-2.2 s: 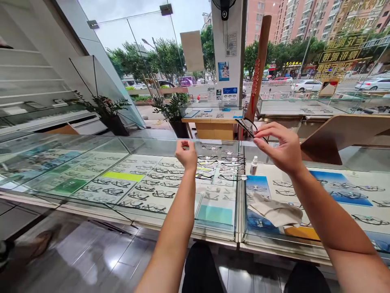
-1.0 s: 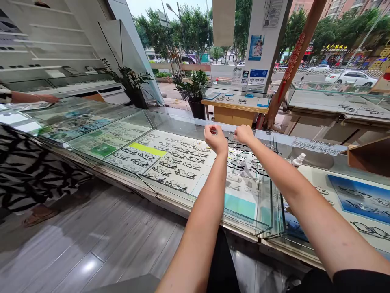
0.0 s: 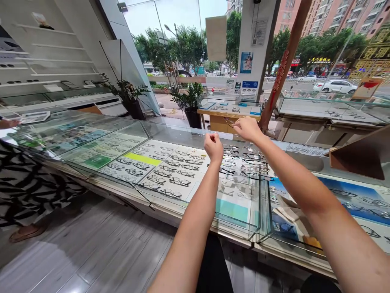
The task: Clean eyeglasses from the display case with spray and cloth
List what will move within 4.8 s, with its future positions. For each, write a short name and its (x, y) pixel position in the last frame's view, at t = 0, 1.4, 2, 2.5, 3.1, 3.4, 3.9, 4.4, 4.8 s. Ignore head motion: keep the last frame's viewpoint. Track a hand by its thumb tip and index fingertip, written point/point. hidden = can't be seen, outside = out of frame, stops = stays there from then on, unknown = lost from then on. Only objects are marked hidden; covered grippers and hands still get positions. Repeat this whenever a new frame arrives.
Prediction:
dark thin-rimmed eyeglasses with white tag: (233, 124) (286, 150) (285, 151) (276, 162) (286, 161) (289, 162) (302, 166) (312, 151) (301, 148)
left hand: (216, 132)/(216, 138) (294, 159)/(278, 160) (286, 156)/(278, 156) (284, 160)/(277, 163) (289, 162)/(277, 163) (286, 158)/(272, 159) (281, 165)/(266, 162) (280, 153)/(267, 154) (293, 159)/(278, 161)
right hand: (236, 127)/(235, 130) (292, 159)/(285, 153) (292, 163)/(285, 153) (285, 169)/(279, 157) (294, 157)/(288, 160) (298, 156)/(294, 159) (311, 168)/(309, 172) (323, 153)/(313, 155) (309, 152)/(303, 156)

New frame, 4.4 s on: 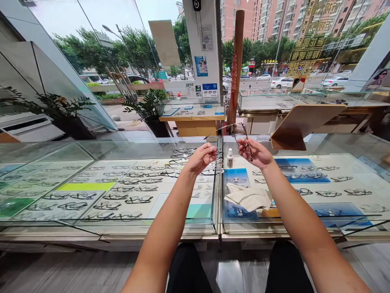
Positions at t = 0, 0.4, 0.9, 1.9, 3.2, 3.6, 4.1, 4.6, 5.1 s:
dark thin-rimmed eyeglasses with white tag: (241, 140) (234, 140) (233, 140) (258, 129) (230, 151) (236, 145) (244, 139) (244, 141) (253, 135)
small white spray bottle: (230, 158) (230, 158) (230, 158) (230, 157) (218, 151) (225, 156) (227, 153) (231, 160) (234, 159)
left hand: (216, 147)/(209, 151) (225, 151)/(219, 155) (223, 147)/(215, 149) (234, 161)/(230, 154) (220, 146)/(220, 153) (231, 154)/(226, 159) (229, 157)/(229, 155) (233, 165)/(230, 163) (236, 158)/(231, 156)
right hand: (246, 140)/(245, 144) (238, 142)/(238, 146) (237, 143)/(236, 144) (261, 130)/(258, 132) (228, 151)/(227, 155) (236, 144)/(234, 147) (244, 137)/(242, 140) (244, 137)/(242, 140) (251, 133)/(250, 135)

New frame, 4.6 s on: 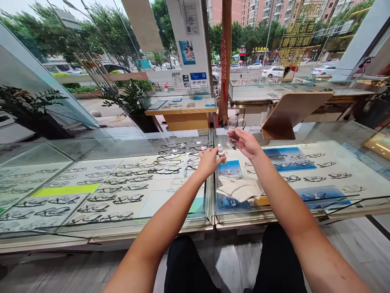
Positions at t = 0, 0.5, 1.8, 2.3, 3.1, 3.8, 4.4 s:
dark thin-rimmed eyeglasses with white tag: (233, 133) (242, 127) (240, 128) (240, 128) (230, 134) (224, 137) (221, 139)
beige cleaning cloth: (240, 189) (240, 189) (222, 203) (227, 177) (218, 153) (223, 161) (218, 162)
left hand: (224, 158)/(221, 156) (226, 151)/(221, 149) (233, 202)/(231, 188) (227, 167)/(218, 167) (217, 149)/(215, 150) (228, 153)/(226, 155) (224, 148)/(223, 147)
right hand: (234, 129)/(232, 132) (240, 124)/(240, 126) (238, 125)/(238, 128) (240, 126)/(238, 128) (227, 132)/(226, 135) (224, 138)/(221, 141) (220, 139)/(218, 143)

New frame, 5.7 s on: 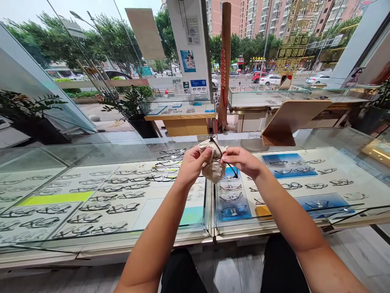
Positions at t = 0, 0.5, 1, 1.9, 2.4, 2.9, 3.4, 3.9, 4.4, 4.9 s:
dark thin-rimmed eyeglasses with white tag: (220, 158) (219, 163) (234, 145) (235, 146) (227, 159) (224, 121) (219, 90) (224, 90) stops
beige cleaning cloth: (213, 162) (212, 166) (210, 165) (236, 193) stops
left hand: (213, 150)/(213, 152) (211, 149)/(208, 159) (207, 144)/(210, 152) (208, 149)/(211, 147) (229, 164)/(214, 142) (220, 134)/(195, 107) (213, 103)/(181, 84) (217, 105)/(192, 83) (220, 106)/(195, 84) (217, 107)/(194, 86)
right hand: (222, 159)/(222, 162) (219, 166)/(219, 169) (236, 144)/(236, 149) (239, 146)/(239, 150) (230, 162)/(232, 165) (263, 97)/(249, 104) (240, 113)/(253, 82) (250, 103)/(256, 82) stops

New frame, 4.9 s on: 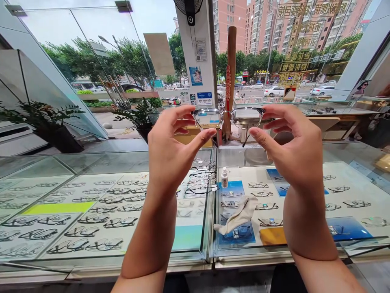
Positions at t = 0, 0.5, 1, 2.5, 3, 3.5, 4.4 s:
dark thin-rimmed eyeglasses with white tag: (228, 116) (227, 117) (229, 115) (229, 116) (234, 117) (233, 116) (247, 108)
left hand: (219, 133)/(198, 110) (217, 131)/(199, 111) (216, 131)/(202, 111) (230, 136)/(191, 105) (231, 134)/(198, 108) (228, 130)/(196, 107) (224, 122)/(238, 149)
right hand: (255, 130)/(260, 109) (256, 130)/(258, 109) (255, 130)/(258, 105) (272, 110)/(264, 107) (275, 107)/(270, 113) (278, 105)/(258, 108) (239, 135)/(240, 133)

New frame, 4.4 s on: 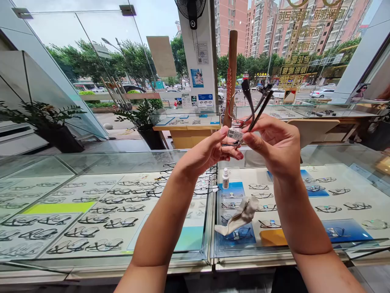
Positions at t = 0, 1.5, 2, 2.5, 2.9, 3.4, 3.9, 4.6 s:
dark thin-rimmed eyeglasses with white tag: (249, 110) (171, 155) (175, 160) hidden hidden hidden hidden hidden
beige cleaning cloth: (239, 217) (239, 217) (239, 217) (239, 217) (239, 217) (248, 208) (246, 208) (278, 196)
display case drawer: (145, 269) (145, 269) (145, 269) (145, 269) (145, 269) (145, 280) outside outside
right hand: (241, 136)/(242, 134) (176, 157)/(176, 156) (177, 159)/(178, 160) (222, 186)/(228, 193) (249, 219)/(249, 197) (248, 213)/(249, 197) (248, 213)/(248, 196) (251, 204)/(255, 190)

